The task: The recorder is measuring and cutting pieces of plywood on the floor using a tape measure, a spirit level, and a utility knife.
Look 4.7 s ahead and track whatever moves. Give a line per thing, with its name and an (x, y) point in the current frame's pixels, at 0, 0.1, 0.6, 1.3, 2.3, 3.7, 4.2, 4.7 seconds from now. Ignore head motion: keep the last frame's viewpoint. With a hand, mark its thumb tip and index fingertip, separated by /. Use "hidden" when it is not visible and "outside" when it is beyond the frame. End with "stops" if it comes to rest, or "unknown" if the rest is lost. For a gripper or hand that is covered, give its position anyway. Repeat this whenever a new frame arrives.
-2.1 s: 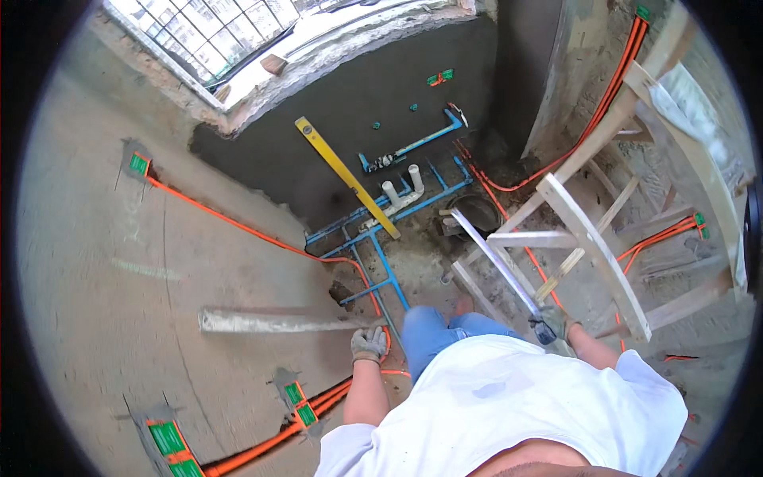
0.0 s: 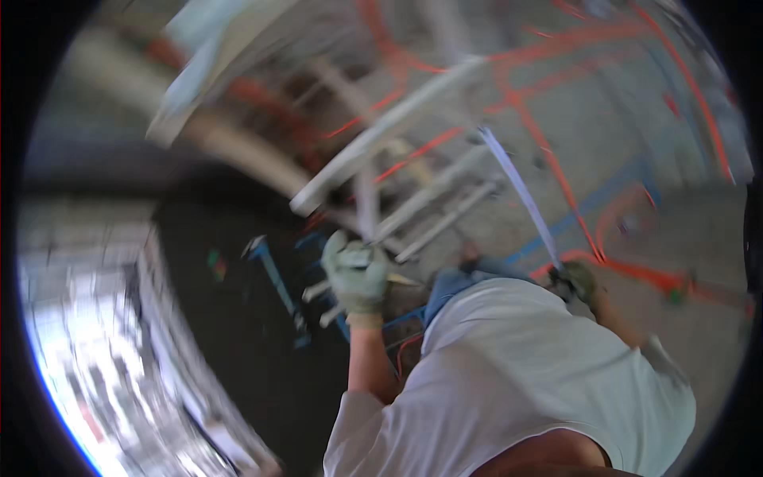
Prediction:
yellow spirit level: (379, 267) (393, 250) (497, 140) (618, 48) (700, 66) hidden hidden (723, 139)
tape measure with black case: (561, 281) (562, 293) (582, 280) (636, 207) (706, 132) (737, 176) (736, 169) (744, 194)
left hand: (370, 258)/(335, 246) (401, 223)/(374, 201) (541, 80)/(530, 56) (644, 20)/(639, 10) unknown
right hand: (557, 274)/(552, 273) (563, 279)/(557, 278) (590, 266)/(586, 267) (639, 201)/(637, 201) (706, 129)/(705, 127) (740, 181)/(738, 178) (736, 166)/(734, 165) (743, 192)/(742, 189)

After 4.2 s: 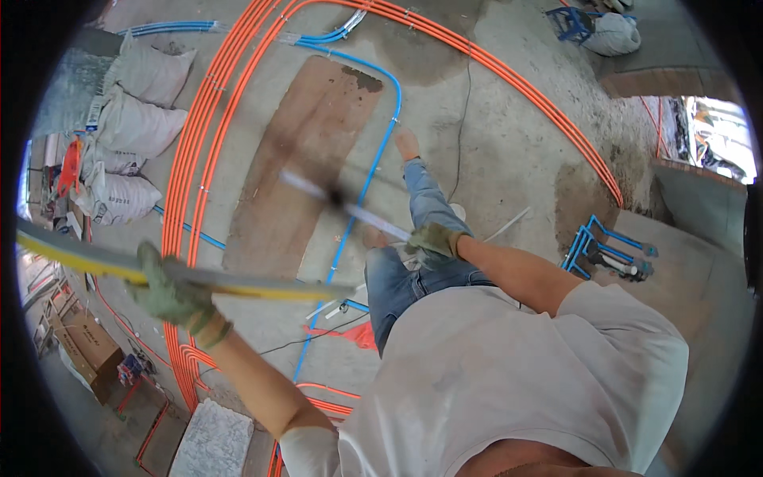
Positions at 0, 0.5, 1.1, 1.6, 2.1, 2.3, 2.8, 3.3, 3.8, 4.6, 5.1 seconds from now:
yellow spirit level: (185, 280) (266, 188) (311, 164) (303, 165) (292, 162) (298, 159) (302, 151) (307, 152) (300, 143) (302, 148) (306, 138)
tape measure with black case: (424, 248) (489, 189) (397, 102) (384, 90) (369, 106) (372, 105) (373, 103) (373, 104) (374, 103) (379, 109) (389, 102)
left hand: (156, 256)/(142, 249) (294, 192)/(282, 198) (323, 164)/(318, 169) (318, 165)/(310, 172) (307, 161)/(297, 167) (308, 156)/(299, 165) (310, 147)/(305, 154) (319, 149)/(303, 157) (311, 142)/(299, 146) (313, 148)/(298, 153) (316, 137)/(304, 143)
right hand: (409, 247)/(408, 252) (478, 189)/(473, 201) (389, 93)/(389, 98) (374, 82)/(376, 85) (361, 97)/(361, 101) (363, 97)/(363, 100) (369, 100)/(365, 99) (366, 96)/(364, 99) (367, 98)/(364, 100) (368, 104)/(368, 108) (380, 94)/(381, 98)

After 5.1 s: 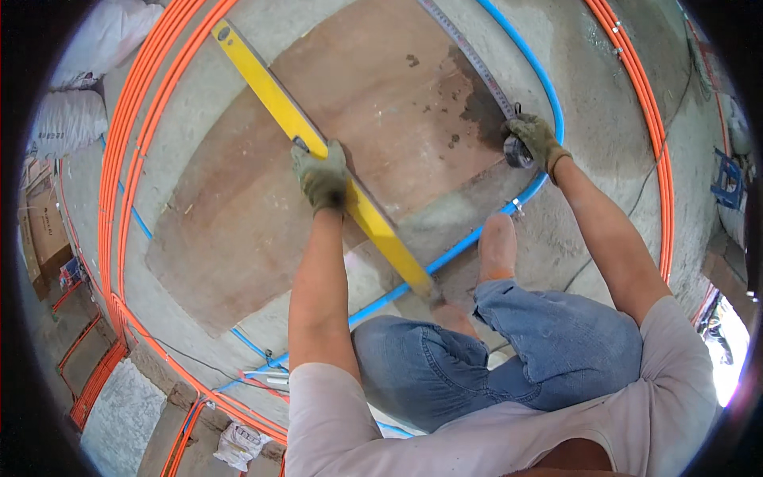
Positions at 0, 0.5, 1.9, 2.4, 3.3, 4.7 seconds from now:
yellow spirit level: (310, 140) (310, 143) (301, 160) (295, 167) (293, 192) (271, 202)
tape measure with black case: (517, 149) (516, 145) (518, 145) (526, 152) (553, 184) (519, 203)
brown plywood sheet: (322, 155) (322, 155) (322, 155) (322, 155) (310, 163) (270, 183)
left hand: (333, 143)/(306, 143) (353, 200)/(343, 201) (350, 210)/(332, 203) (333, 212)/(302, 203) (298, 267)/(312, 258) (250, 281)/(263, 281)
right hand: (510, 124)/(505, 130) (507, 121)/(503, 126) (510, 123)/(508, 126) (516, 125)/(510, 128) (534, 171)/(524, 162) (510, 173)/(504, 177)

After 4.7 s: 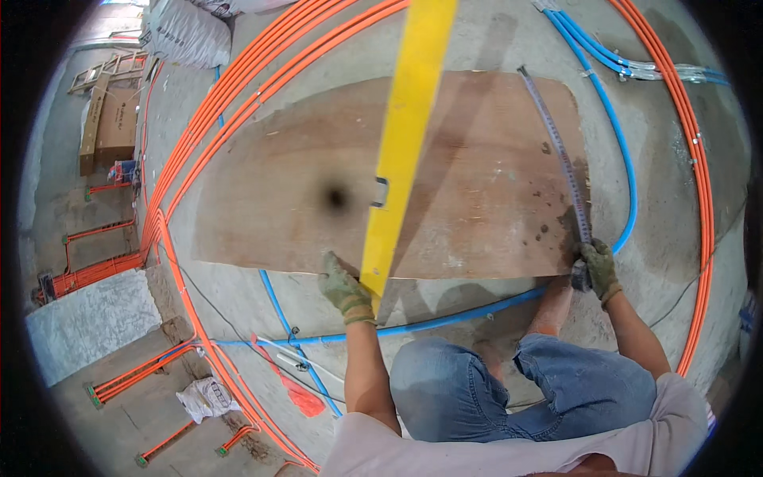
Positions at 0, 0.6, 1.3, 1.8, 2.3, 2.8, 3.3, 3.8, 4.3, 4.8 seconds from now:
yellow spirit level: (392, 193) (457, 210) (313, 312) (254, 281) (254, 281) (254, 281) (254, 281) (254, 281) (254, 281) (275, 286)
tape measure with black case: (582, 274) (602, 261) (597, 268) (618, 291) (610, 308) (594, 333) (591, 287) (409, 261) (467, 277) (477, 247)
brown plywood sheet: (399, 176) (411, 176) (442, 167) (435, 164) (408, 164) (411, 66) (368, 123) (326, 153) (321, 178) (320, 166)
left hand: (328, 254)/(339, 260) (451, 275)/(419, 259) (367, 328)/(359, 328) (327, 267)/(335, 260) (279, 226)/(287, 211) (307, 117)/(313, 99) (268, 164)/(272, 150) (341, 223)/(350, 215) (329, 259)/(328, 254) (345, 313)/(345, 316)
right hand: (583, 246)/(577, 249) (602, 232)/(597, 234) (603, 238)/(597, 239) (621, 255)/(613, 261) (609, 288)/(614, 280) (610, 311)/(604, 314) (605, 260)/(601, 260) (411, 245)/(407, 239) (459, 258)/(454, 261) (466, 220)/(464, 230)

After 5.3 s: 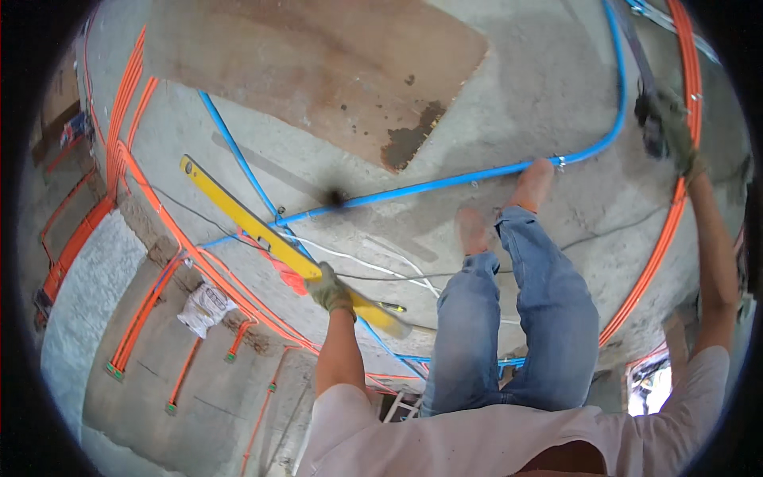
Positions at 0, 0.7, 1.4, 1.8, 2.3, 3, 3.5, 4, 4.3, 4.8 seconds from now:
yellow spirit level: (272, 242) (135, 357) (313, 79) (332, 53) (327, 36) (332, 26) (325, 24) (328, 23) (326, 17) (324, 12)
tape measure with black case: (653, 131) (418, 378) (283, 309) (294, 310) (342, 324) (387, 257) (370, 293) (386, 290) (387, 282) (384, 282)
yellow and black utility knife: hidden (393, 307) (393, 307) (393, 307) (393, 307) (393, 307) (393, 307) (393, 307) (393, 307) (408, 299)
left hand: (324, 263)/(313, 267) (276, 263)/(266, 243) (320, 106)/(304, 88) (327, 87)/(306, 58) (316, 75)/(302, 57) (323, 69)/(318, 55) (320, 62)/(311, 41) (318, 63)/(305, 44) (323, 63)/(320, 52) (322, 61)/(316, 51)
right hand: (645, 98)/(639, 106) (418, 355)/(411, 358) (304, 294)/(291, 289) (320, 297)/(307, 288) (368, 309)/(366, 297) (399, 269)/(399, 267) (380, 297)/(378, 293) (401, 291)/(399, 290) (402, 287)/(399, 284) (400, 285)/(396, 282)

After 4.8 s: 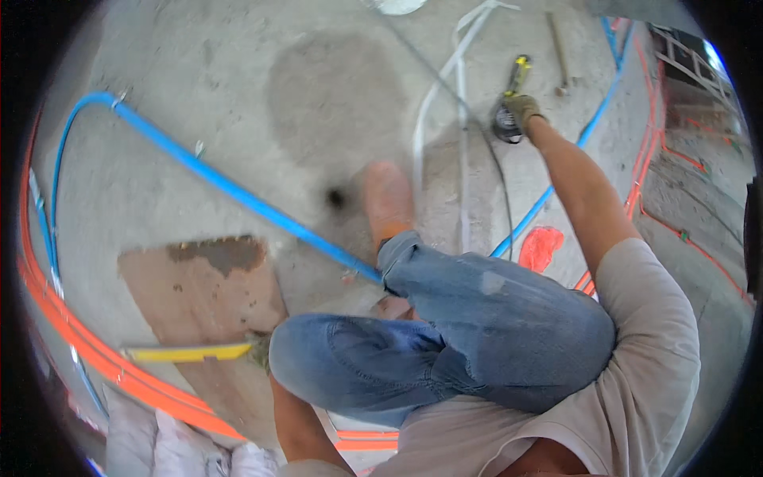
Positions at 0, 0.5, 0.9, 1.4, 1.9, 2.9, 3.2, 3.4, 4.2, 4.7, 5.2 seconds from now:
tape measure with black case: (507, 124) (426, 129) (311, 133) (276, 298) (223, 181) (267, 215) (230, 245) (226, 252) (245, 224) (183, 162) (168, 196)
yellow and black utility knife: (516, 79) (344, 87) (223, 152) (211, 184) stops
left hand: (260, 319)/(259, 323) (255, 321)/(244, 343) (253, 319)/(244, 347) (256, 322)/(243, 344) (253, 312)/(228, 330) (259, 221)/(234, 193) (220, 248)/(221, 222) (229, 263)/(230, 244) (206, 347)/(207, 342) (233, 323)/(220, 346) (235, 325)/(220, 347)
right hand: (501, 97)/(500, 105) (392, 111)/(391, 112) (271, 142)/(277, 122) (269, 301)/(261, 310) (194, 178)/(185, 177) (224, 183)/(215, 174) (219, 251)/(198, 223) (228, 271)/(205, 242) (246, 220)/(253, 213) (178, 177)/(179, 169) (168, 209)/(166, 204)

